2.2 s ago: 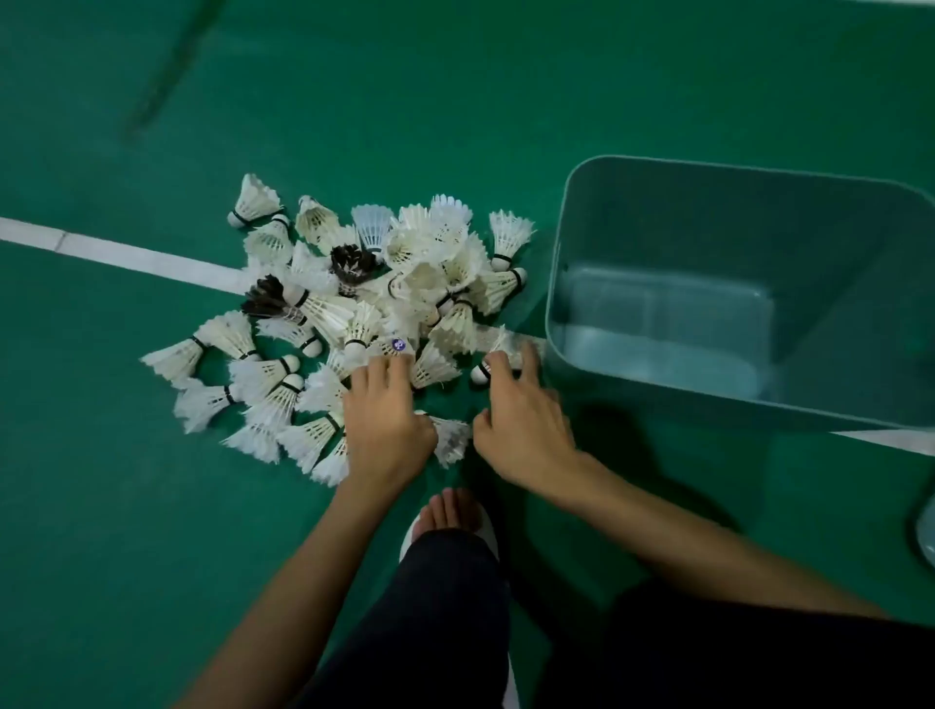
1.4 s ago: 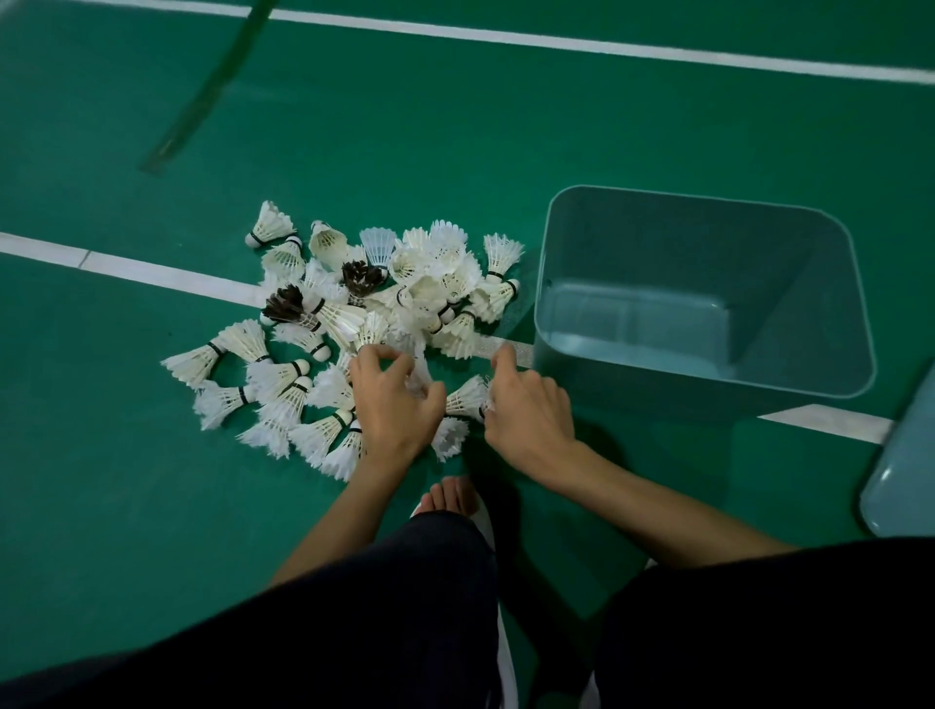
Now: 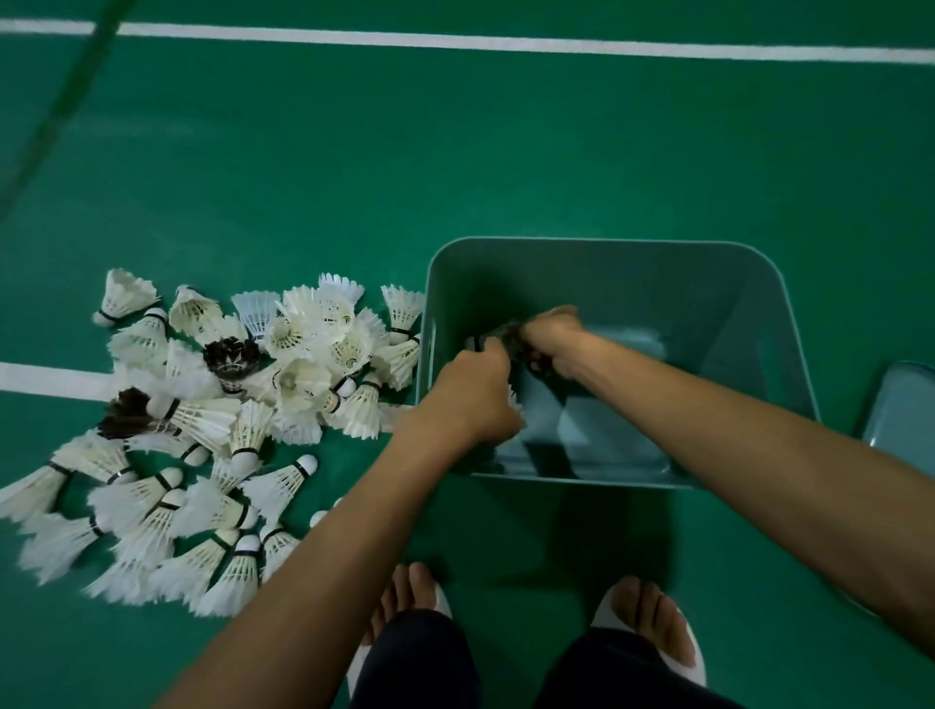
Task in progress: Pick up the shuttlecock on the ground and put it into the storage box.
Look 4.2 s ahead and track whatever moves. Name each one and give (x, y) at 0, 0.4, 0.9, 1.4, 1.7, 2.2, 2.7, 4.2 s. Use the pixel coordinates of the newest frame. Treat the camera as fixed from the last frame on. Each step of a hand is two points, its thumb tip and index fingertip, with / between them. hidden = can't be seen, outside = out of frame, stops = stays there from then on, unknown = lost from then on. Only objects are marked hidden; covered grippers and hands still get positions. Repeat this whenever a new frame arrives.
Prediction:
white feather shuttlecock: (504, 341) hidden hidden hidden hidden (484, 345) stops
white feather shuttlecock: (510, 401) (528, 373) (571, 361) (521, 337) stops
white feather shuttlecock: (351, 528) (351, 528) (351, 528) (351, 528) (351, 528) (351, 528) (358, 507) (669, 361)
white feather shuttlecock: (345, 548) (345, 548) (345, 548) (345, 548) (345, 548) (345, 548) (345, 548) (589, 409)
white feather shuttlecock: hidden hidden hidden hidden hidden (271, 604) (287, 581) (561, 368)
left hand: (510, 413)/(498, 368) (518, 385)/(502, 346) (527, 384)/(514, 344) (496, 376)/(492, 344) (501, 345)/(519, 320) (264, 515)/(308, 496) (292, 580)/(290, 550) (566, 393)/(567, 405)
right hand: (515, 339)/(525, 335) (558, 386)/(541, 372) (567, 345)/(581, 346) (525, 336)/(543, 328) (542, 305)/(570, 318) (364, 501)/(368, 524) (377, 533)/(357, 512) (675, 352)/(702, 327)

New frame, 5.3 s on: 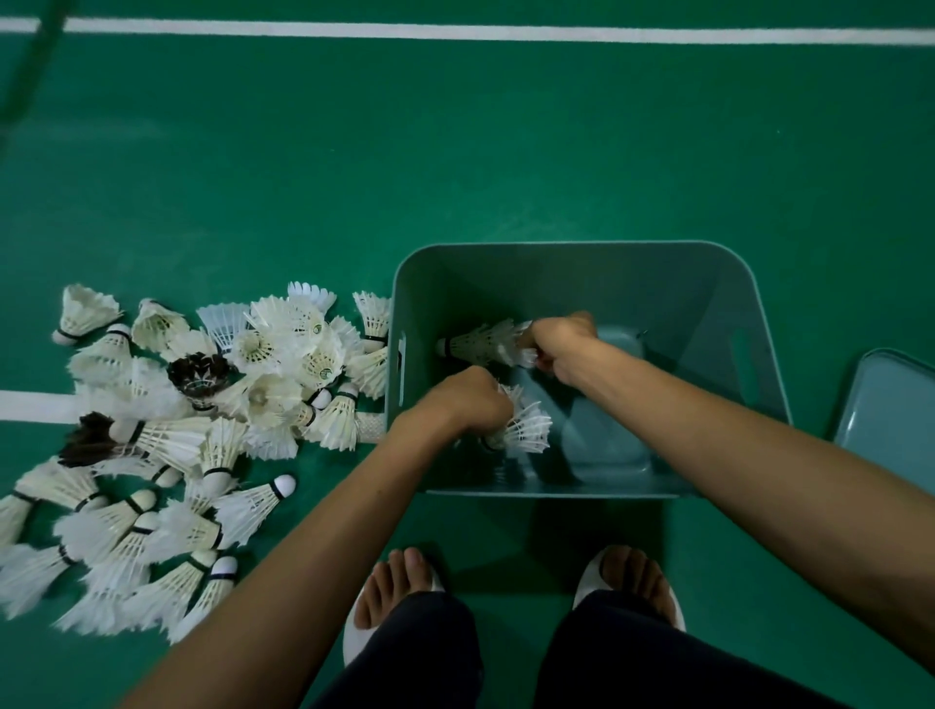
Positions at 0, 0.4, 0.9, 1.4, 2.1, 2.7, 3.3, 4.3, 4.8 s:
white feather shuttlecock: (526, 425) (551, 390) (550, 400) (575, 346) (538, 346) stops
white feather shuttlecock: (504, 406) (510, 421) (518, 439) (526, 458) (525, 388) (617, 362) (550, 341) (558, 345) (563, 347)
left hand: (496, 406)/(492, 418) (514, 374)/(522, 399) (543, 363)/(537, 387) (509, 453)/(519, 435) (504, 394)/(510, 404) (488, 408)/(482, 364) (473, 400)/(484, 359) (368, 372)/(392, 361) (273, 431)/(249, 376)
right hand: (522, 349)/(534, 338) (577, 343)/(569, 344) (563, 417)/(574, 413) (580, 331)/(591, 337) (560, 315)/(572, 336) (627, 347)/(637, 354) (566, 327)/(563, 319) (464, 354)/(454, 369) (318, 499)/(316, 420)

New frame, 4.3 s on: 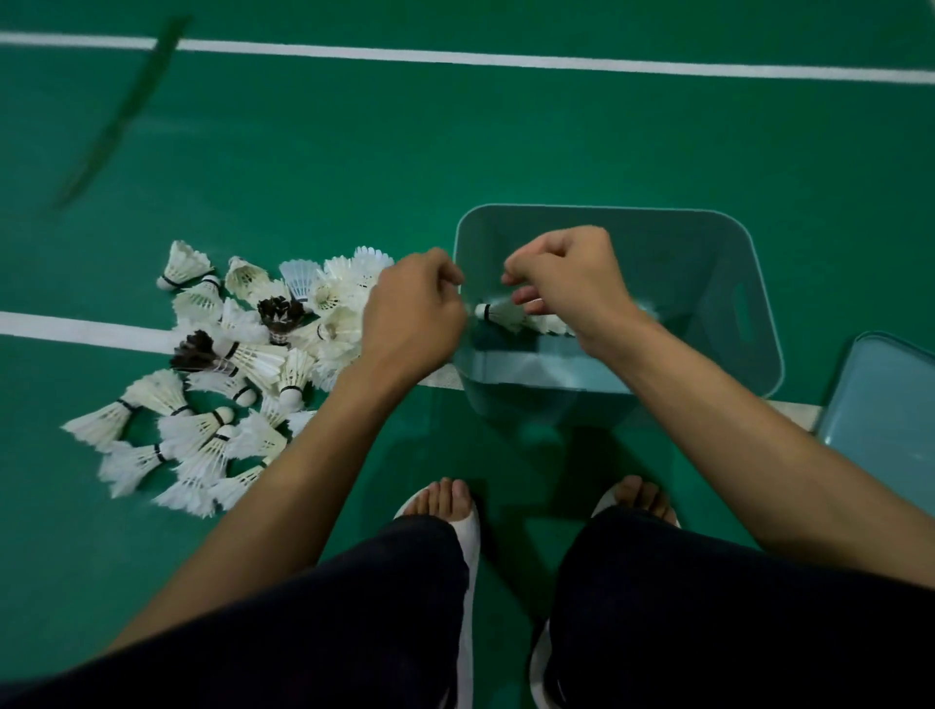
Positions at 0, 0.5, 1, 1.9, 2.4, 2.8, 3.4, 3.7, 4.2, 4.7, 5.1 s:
white feather shuttlecock: (388, 362) (388, 362) (392, 358) (534, 224) (639, 305) (622, 308) (607, 304) (606, 305) (604, 307) (602, 310) hidden
white feather shuttlecock: (345, 328) (345, 328) (276, 327) (391, 199) (559, 284) (538, 319) (556, 306) (582, 298) (622, 292) (632, 300) (623, 307)
white feather shuttlecock: hidden hidden (333, 351) (456, 274) (546, 360) (515, 385) (527, 375) (552, 370) (559, 382) (533, 359) (543, 330)
left hand: (443, 281)/(459, 278) (343, 357)/(326, 311) (308, 329)/(294, 354) (421, 189)/(412, 240) (578, 297)/(535, 317) (544, 340)/(515, 346) (561, 328)/(534, 336) (591, 321)/(565, 329) (592, 361)/(554, 352) (557, 354)/(533, 342) (557, 320)/(543, 323)
right hand: (517, 271)/(510, 279) (381, 406)/(382, 345) (380, 376)/(391, 353) (554, 225)/(547, 207) (662, 301)/(664, 290) (644, 289)/(645, 286) (616, 280)/(623, 283) (587, 262)/(593, 282) (652, 273)/(652, 269) (650, 289)/(657, 289) (634, 295)/(636, 296)

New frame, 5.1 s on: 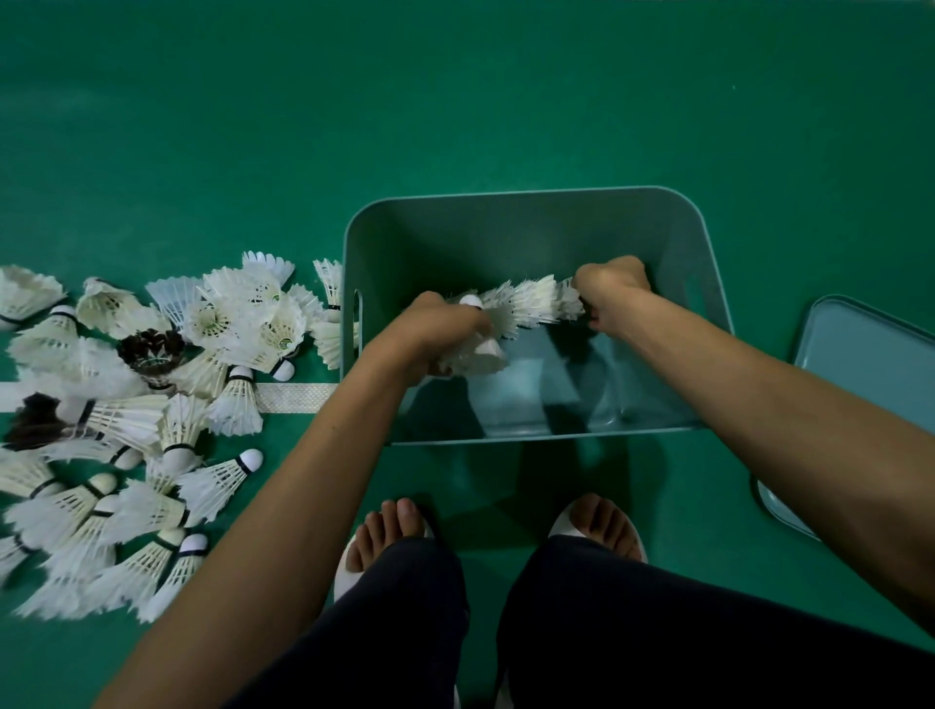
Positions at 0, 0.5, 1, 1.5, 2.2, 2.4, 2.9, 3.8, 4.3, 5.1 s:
white feather shuttlecock: (475, 344) (543, 286) (564, 298) (579, 307) (587, 308) stops
white feather shuttlecock: (219, 484) (219, 484) (219, 484) (219, 484) (219, 484) (215, 486) (205, 493) (268, 459) (205, 347) (472, 340)
white feather shuttlecock: (181, 431) (181, 431) (181, 431) (181, 431) (181, 431) (181, 431) (181, 431) (219, 442) (209, 458) (256, 223)
white feather shuttlecock: (146, 510) (146, 510) (146, 510) (146, 510) (146, 510) (146, 510) (181, 507) (239, 501) (247, 486) (296, 274)
left hand: (489, 331)/(474, 334) (541, 305)/(527, 296) (457, 372)/(474, 334) (453, 366)/(475, 324) (410, 319)/(421, 318) (262, 339)/(258, 339) (130, 444)/(97, 456) (248, 456)/(216, 444) (241, 463)/(221, 458) (301, 223)/(267, 231)
right hand: (578, 285)/(580, 285) (551, 266)/(562, 274) (622, 289)/(618, 282) (584, 305)/(584, 292) (454, 257)/(423, 275) (257, 340)/(247, 336) (242, 518)/(222, 500) (297, 471)/(291, 449) (212, 375)/(228, 377) (496, 322)/(502, 329)

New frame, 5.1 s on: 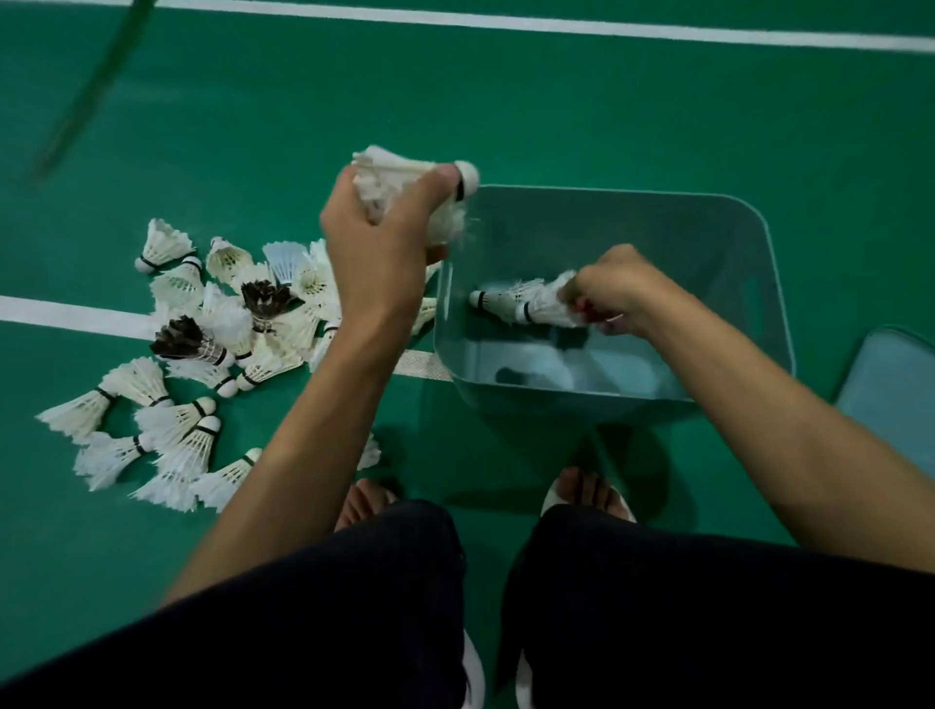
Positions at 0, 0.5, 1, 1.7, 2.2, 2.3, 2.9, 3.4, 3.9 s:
white feather shuttlecock: (549, 306) (507, 331) (495, 334) stops
white feather shuttlecock: (416, 175) (525, 227) (550, 274) (585, 329) (527, 334) (530, 330) (527, 333) stops
white feather shuttlecock: (435, 219) (534, 270) (535, 307) (520, 341) (535, 325) (539, 322) (557, 304) (574, 339) (544, 336)
left hand: (447, 179)/(419, 185) (557, 227)/(523, 228) (575, 251)/(549, 272) (507, 378)/(511, 340) (491, 304)/(499, 296) (494, 307)/(501, 301) (551, 312)/(547, 285) (496, 340)/(499, 336) (490, 356)/(501, 343)
right hand: (566, 300)/(571, 307) (533, 328)/(525, 331) (599, 261)/(578, 249) (590, 325)/(603, 326) (530, 333)/(540, 321) (535, 330)/(546, 315) (568, 266)/(575, 294) (588, 325)/(596, 327) (559, 323)/(559, 329)

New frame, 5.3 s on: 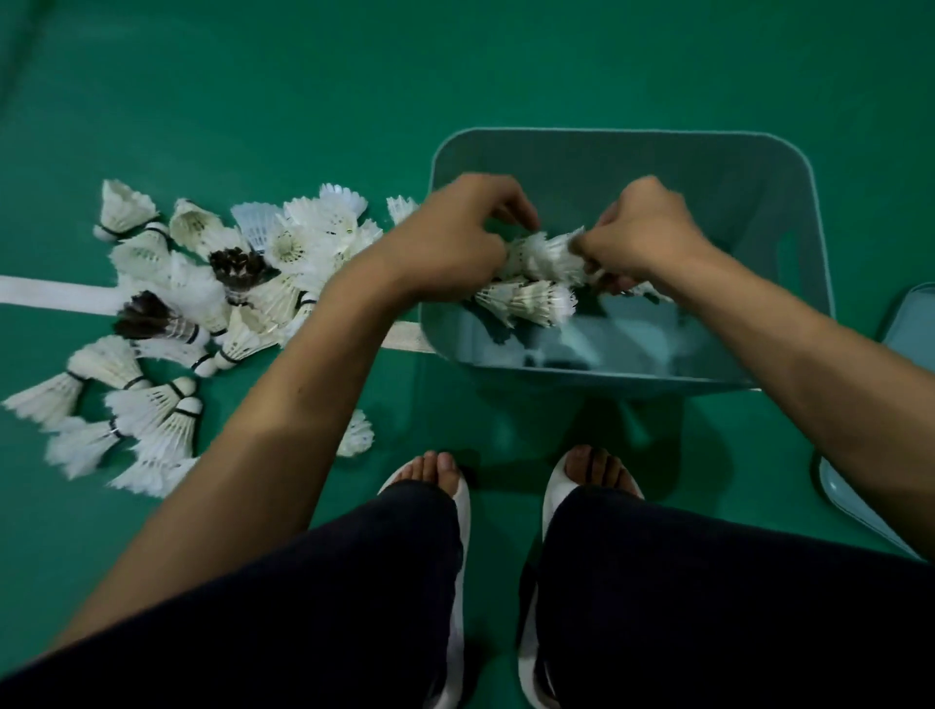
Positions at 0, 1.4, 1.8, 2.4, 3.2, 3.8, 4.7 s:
white feather shuttlecock: (354, 434) (352, 390) (343, 358) (591, 209) (596, 298) (582, 309) (587, 308)
white feather shuttlecock: hidden (386, 289) (325, 240) (433, 97) (552, 218) (561, 198) (560, 231)
white feather shuttlecock: hidden (347, 251) (350, 265) (452, 188) (544, 282) (579, 257) (659, 300)
left hand: (478, 248)/(531, 226) (389, 307)/(367, 280) (338, 251)/(309, 261) (426, 92)/(419, 140) (562, 205)/(547, 238) (555, 183)/(565, 219) (578, 234)/(548, 242)
right hand: (586, 245)/(598, 257) (357, 395)/(359, 389) (345, 367)/(352, 383) (611, 153)/(653, 180) (623, 290)/(617, 301) (613, 279)/(604, 292) (650, 282)/(680, 273)

